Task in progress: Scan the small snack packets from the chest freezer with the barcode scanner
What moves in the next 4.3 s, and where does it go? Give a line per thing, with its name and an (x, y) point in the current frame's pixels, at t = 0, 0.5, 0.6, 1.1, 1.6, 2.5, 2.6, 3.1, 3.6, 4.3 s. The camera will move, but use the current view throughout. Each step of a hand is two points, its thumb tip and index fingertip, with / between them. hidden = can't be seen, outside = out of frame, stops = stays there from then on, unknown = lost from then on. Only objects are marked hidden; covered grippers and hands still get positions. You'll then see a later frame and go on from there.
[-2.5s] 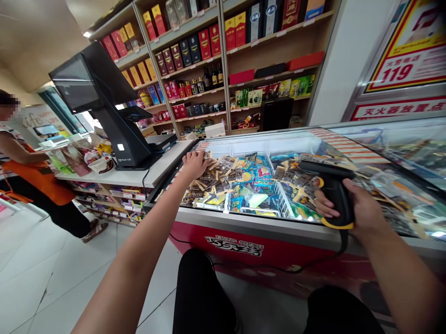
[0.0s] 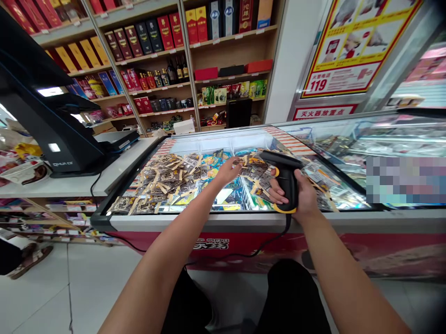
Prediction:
black and yellow barcode scanner: (285, 177) (282, 178) (281, 179) (280, 179) (274, 185) (271, 189) (271, 189) (269, 189) (280, 181) (280, 181)
clear packet of dark snacks: hidden hidden (171, 163) (174, 135) (226, 169) (214, 164) (214, 165) (215, 166) (229, 169) (240, 172)
left hand: (241, 163)/(242, 159) (176, 162)/(173, 157) (172, 164)/(171, 158) (170, 139)/(166, 135) (223, 169)/(222, 159) (211, 164)/(207, 156) (210, 163)/(206, 156) (212, 162)/(208, 152) (225, 170)/(215, 159) (237, 182)/(238, 176)
right hand: (294, 168)/(274, 175) (288, 169)/(269, 177) (287, 169)/(269, 178) (286, 171)/(268, 179) (276, 177)/(262, 186) (272, 180)/(261, 191) (272, 180)/(261, 191) (271, 181)/(261, 192) (284, 171)/(267, 179) (283, 172)/(268, 182)

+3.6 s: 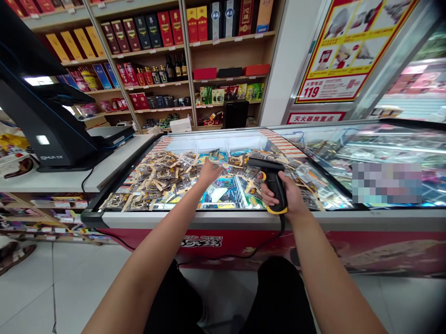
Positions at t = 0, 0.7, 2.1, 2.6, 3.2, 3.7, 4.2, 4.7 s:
black and yellow barcode scanner: (272, 180) (272, 181) (268, 183) (266, 186) (263, 189) (264, 187) stops
clear packet of dark snacks: (224, 168) (235, 171) hidden hidden hidden hidden hidden hidden
clear packet of dark snacks: hidden hidden (212, 156) (212, 166) (204, 163) (205, 163) (219, 173) (236, 176)
left hand: (221, 169)/(211, 158) (232, 181)/(233, 175) (201, 161)/(209, 150) (212, 168)/(212, 161) (204, 166)/(196, 152) (204, 166)/(196, 153) (222, 180)/(217, 167) (239, 182)/(235, 168)
right hand: (276, 171)/(261, 179) (276, 172)/(262, 181) (270, 174)/(258, 183) (267, 177)/(257, 187) (265, 178)/(253, 189) (267, 178)/(255, 189) stops

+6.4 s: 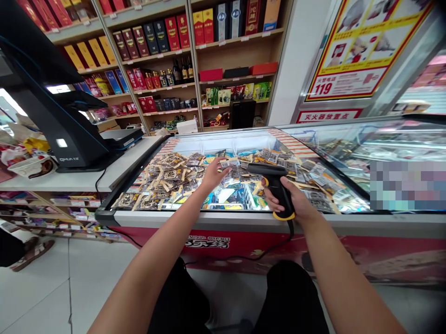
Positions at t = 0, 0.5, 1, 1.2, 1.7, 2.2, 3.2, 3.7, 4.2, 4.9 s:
left hand: (230, 168)/(227, 159) (230, 169)/(227, 160) (231, 175)/(223, 157) (225, 177)/(225, 173) (237, 188)/(242, 178) (213, 174)/(209, 171) (218, 160)/(205, 153) (218, 163)/(209, 153) unknown

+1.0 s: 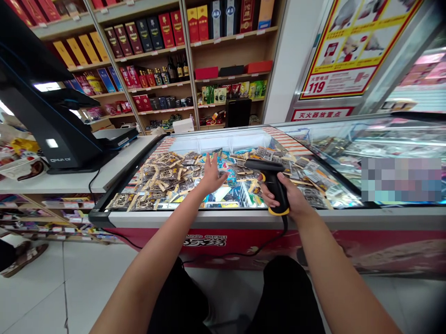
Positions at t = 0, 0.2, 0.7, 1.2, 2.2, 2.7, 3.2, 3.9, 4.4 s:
left hand: (227, 173)/(219, 155) (222, 175)/(221, 172) (234, 186)/(238, 176) (209, 173)/(206, 170) (214, 159)/(201, 151) (214, 162)/(206, 151) unknown

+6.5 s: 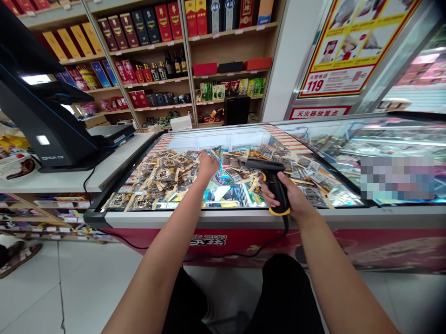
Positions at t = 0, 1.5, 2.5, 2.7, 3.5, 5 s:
clear packet of dark snacks: hidden hidden (223, 169) (219, 167) (215, 149) (219, 152)

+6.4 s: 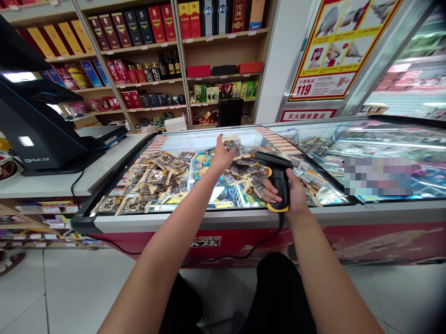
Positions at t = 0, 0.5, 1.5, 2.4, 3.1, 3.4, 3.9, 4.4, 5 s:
black and yellow barcode scanner: (278, 176) (276, 179) (266, 183) (265, 185) (282, 178) (268, 183) (262, 188) (262, 189) (259, 190)
clear packet of dark snacks: hidden hidden (199, 149) (215, 154) (242, 157) hidden hidden hidden hidden
clear packet of dark snacks: hidden hidden hidden hidden hidden hidden hidden (173, 158) (208, 170)
left hand: (233, 149)/(223, 135) (226, 161)/(224, 157) (188, 151)/(191, 157) (214, 165)/(206, 164) (241, 152)/(237, 152) (213, 166)/(207, 166) (181, 177)/(178, 172) (181, 156)/(183, 160) (201, 158)/(203, 163)
right hand: (285, 166)/(268, 175) (281, 168)/(263, 178) (269, 173)/(257, 183) (268, 175)/(255, 185) (289, 167)/(272, 176) (271, 173)/(259, 184) (263, 179)/(253, 190) (262, 179)/(255, 190) (260, 179)/(251, 191)

